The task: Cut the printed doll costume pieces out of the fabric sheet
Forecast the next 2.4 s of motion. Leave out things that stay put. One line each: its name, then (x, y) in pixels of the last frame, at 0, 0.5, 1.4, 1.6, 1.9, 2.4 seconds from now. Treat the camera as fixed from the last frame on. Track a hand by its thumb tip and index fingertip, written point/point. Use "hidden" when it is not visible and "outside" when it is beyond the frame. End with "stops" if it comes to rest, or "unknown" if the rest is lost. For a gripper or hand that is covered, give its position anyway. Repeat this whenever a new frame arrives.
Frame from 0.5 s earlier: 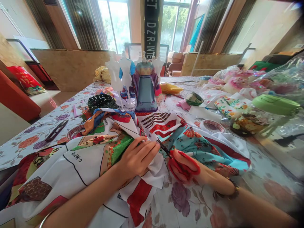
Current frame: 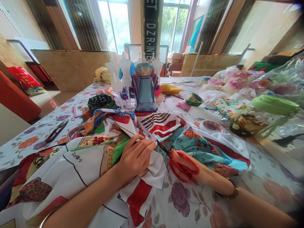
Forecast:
left hand: (148, 147)/(158, 147) (154, 142)/(156, 141) (152, 143)/(155, 141) stops
right hand: (171, 151)/(188, 181) (169, 151)/(188, 179) (168, 152)/(187, 182) (168, 152)/(188, 182) (168, 152)/(187, 181) (166, 154)/(181, 176)

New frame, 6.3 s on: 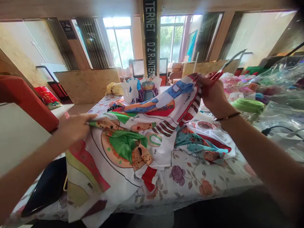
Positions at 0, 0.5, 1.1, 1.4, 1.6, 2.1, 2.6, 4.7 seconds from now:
red-handled scissors: (220, 72) (215, 84) (204, 108) (212, 97) (193, 120) (175, 116) (163, 121) (161, 141)
white fabric sheet printed with doll costume pieces: (135, 139) (144, 137) (147, 142) (147, 139) (144, 142) (144, 147) (142, 147) (136, 143)
right hand: (197, 77)/(207, 80) (196, 95)/(208, 95) (195, 116)/(204, 115) (197, 109)/(204, 106) (189, 126)/(195, 124) (174, 120)/(175, 117) (164, 119)/(162, 115) (160, 142)/(162, 142)

